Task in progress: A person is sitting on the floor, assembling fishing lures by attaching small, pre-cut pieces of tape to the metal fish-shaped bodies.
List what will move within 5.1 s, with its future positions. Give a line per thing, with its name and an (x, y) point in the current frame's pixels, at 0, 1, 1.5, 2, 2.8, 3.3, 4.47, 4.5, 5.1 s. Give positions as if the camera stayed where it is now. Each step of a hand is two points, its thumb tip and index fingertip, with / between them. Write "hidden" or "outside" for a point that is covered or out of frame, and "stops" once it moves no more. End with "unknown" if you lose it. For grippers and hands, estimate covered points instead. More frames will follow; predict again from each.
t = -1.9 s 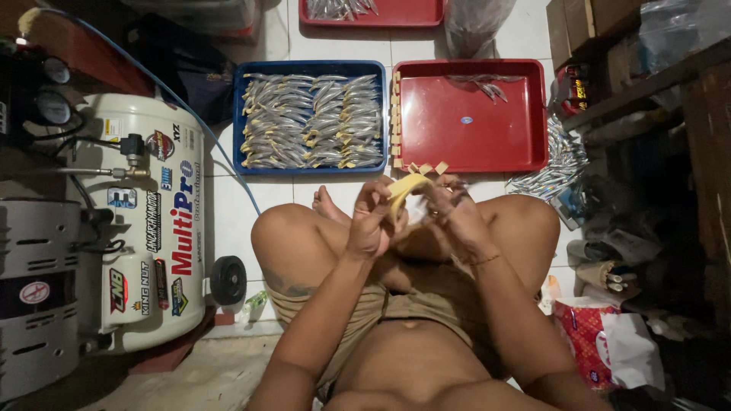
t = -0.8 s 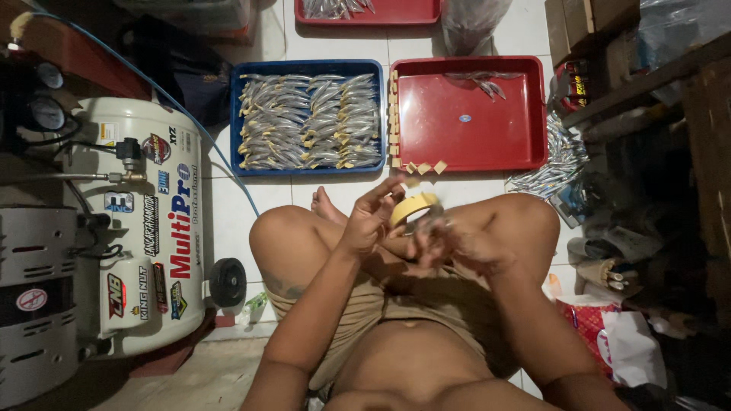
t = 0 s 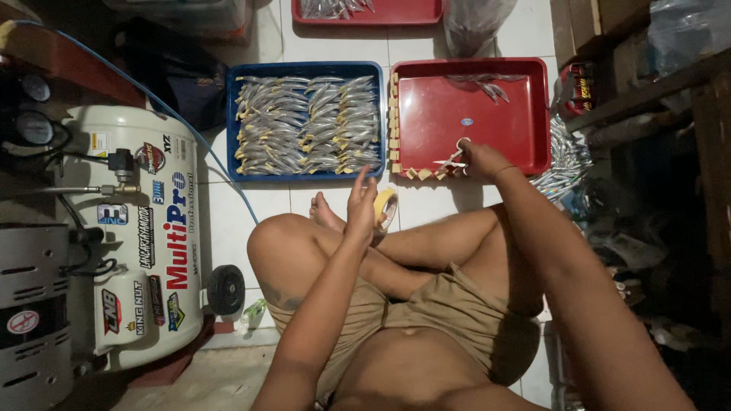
yellow masking tape roll: (385, 209) (418, 227) (417, 218) (415, 229) (382, 211) (387, 210) (417, 217) (418, 217) (422, 227)
small metal scissors: (455, 158) (468, 209) (423, 261) (440, 243) (469, 159) (477, 147) (426, 260) (425, 260) (450, 248)
small yellow tape piece: hidden hidden hidden (412, 204) (475, 170) stops
left hand: (371, 178)/(366, 166) (396, 224)/(390, 220) (408, 227)/(403, 225) (396, 218)/(400, 209) (374, 180)/(366, 167) (378, 182)/(376, 173) (408, 227)/(404, 224) (410, 228)/(405, 225) (394, 217)/(407, 195)
right hand: (464, 175)/(457, 150) (440, 214)/(455, 205) (455, 250)/(417, 295) (449, 232)/(441, 247) (479, 172)/(472, 146) (481, 167)/(480, 141) (461, 281)/(416, 289) (459, 268)/(418, 286) (441, 244)/(445, 264)

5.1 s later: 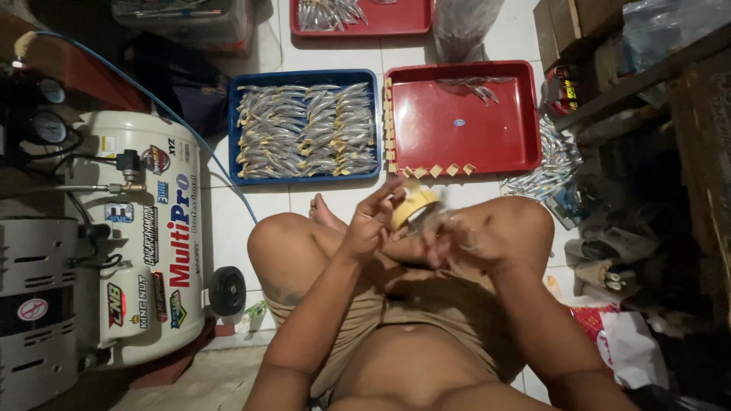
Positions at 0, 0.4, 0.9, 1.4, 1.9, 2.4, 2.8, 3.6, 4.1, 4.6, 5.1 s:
yellow masking tape roll: (415, 211) (407, 201) (382, 202) (383, 201) (388, 205) (394, 206) (402, 201) (399, 204) (416, 213) (418, 224) (368, 196)
small metal scissors: (441, 225) (449, 142) (476, 153) (482, 150) (478, 150) (476, 155) (489, 127) (436, 214) (429, 235) (469, 184) (493, 141)
small yellow tape piece: (411, 185) (424, 161) (479, 167) stops
small yellow tape piece: hidden hidden hidden hidden hidden hidden hidden hidden (409, 213) (418, 182) (456, 175)
left hand: (388, 202)/(399, 181) (402, 177)/(397, 156) (374, 173)/(370, 162) (371, 169)/(371, 162) (378, 174)/(381, 171) (395, 183)/(398, 181) (398, 182)/(404, 177) (387, 209)/(384, 204) (406, 225)/(401, 224) (393, 205)/(407, 177) (351, 166)/(352, 159)
right hand: (432, 220)/(437, 242) (437, 167)/(452, 138) (482, 168)/(480, 149) (483, 165)/(480, 146) (481, 168)/(477, 146) (477, 169)/(475, 147) (478, 146)/(488, 127) (413, 239)/(426, 209) (456, 221)/(429, 268) (429, 207)/(446, 180) (494, 158)/(494, 134)

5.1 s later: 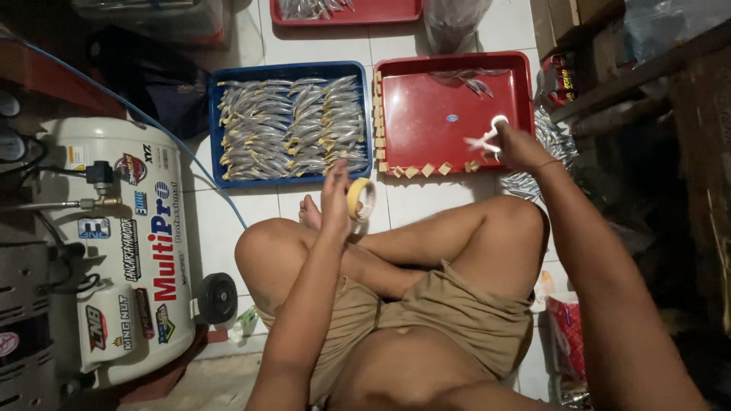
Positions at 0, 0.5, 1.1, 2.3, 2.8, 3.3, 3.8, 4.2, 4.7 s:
yellow masking tape roll: (361, 200) (369, 199) (401, 222) (396, 215) (398, 218) (406, 205) (347, 176) (350, 173) (389, 193)
small metal scissors: (489, 138) (500, 143) (437, 206) (409, 250) (414, 238) (452, 140) (509, 137) (506, 153) (426, 175)
small yellow tape piece: (450, 174) (489, 166) stops
small yellow tape piece: hidden hidden hidden hidden (391, 210) (410, 156) (476, 163) (505, 167) (507, 166)
left hand: (343, 169)/(343, 161) (355, 173)/(356, 164) (381, 215)/(383, 211) (387, 218)/(376, 221) (388, 217)/(381, 218) (390, 182)/(393, 150) (337, 146)/(340, 140) (341, 146)/(344, 140) (370, 181)/(384, 163)
right hand: (490, 156)/(489, 131) (493, 156)/(501, 135) (414, 215)/(427, 201) (438, 243)/(412, 286) (427, 238)/(426, 268) (423, 158)/(452, 130) (508, 152)/(511, 124) (508, 166)/(515, 140) (412, 194)/(420, 164)

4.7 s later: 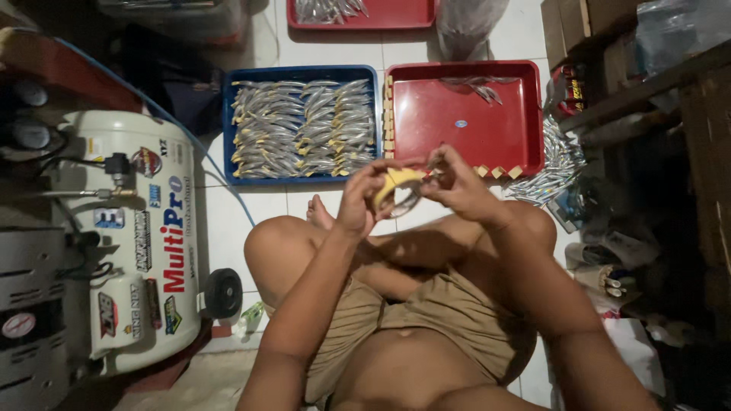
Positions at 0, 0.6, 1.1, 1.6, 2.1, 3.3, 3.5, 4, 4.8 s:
yellow masking tape roll: (399, 192) (387, 192) (398, 202) (400, 204) (349, 174) (375, 173) (390, 181) (397, 194) (404, 206)
small metal scissors: (435, 175) (429, 229) (410, 225) (449, 159) (434, 71) (449, 97) (418, 164) (437, 197) (419, 227)
small yellow tape piece: hidden hidden (390, 200) (388, 160) (412, 78) hidden hidden hidden hidden
left hand: (380, 179)/(394, 163) (372, 197)/(370, 198) (387, 210)/(382, 212) (359, 186)/(380, 154) (334, 150)/(330, 137) (359, 155)/(362, 141) (374, 166)/(386, 152) (378, 193)/(374, 189) (391, 210)/(386, 212)
right hand: (421, 193)/(430, 164) (404, 243)/(408, 217) (437, 205)/(409, 259) (407, 175)/(425, 159) (414, 80)/(432, 63) (435, 100)/(443, 96) (407, 179)/(415, 154) (413, 201)/(425, 185) (436, 222)/(426, 264)

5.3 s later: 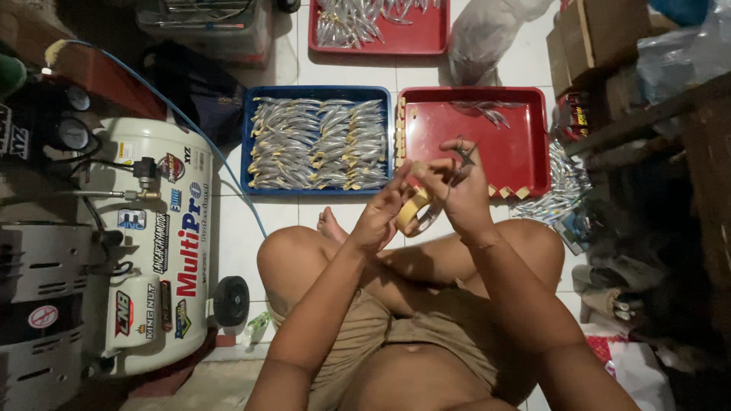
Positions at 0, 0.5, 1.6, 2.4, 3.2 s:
yellow masking tape roll: (418, 212) (372, 180) (395, 185) (403, 206) (421, 217)
small metal scissors: (460, 163) (442, 118) (437, 157) (436, 241) (431, 238)
left hand: (398, 190)/(407, 158) (362, 158)/(349, 140) (380, 169)/(389, 153) (397, 215)/(391, 209) (403, 223)/(403, 217)
right hand: (417, 173)/(446, 145) (427, 123)/(444, 109) (419, 161)/(430, 148) (417, 258)/(425, 232) (456, 240)/(431, 263)

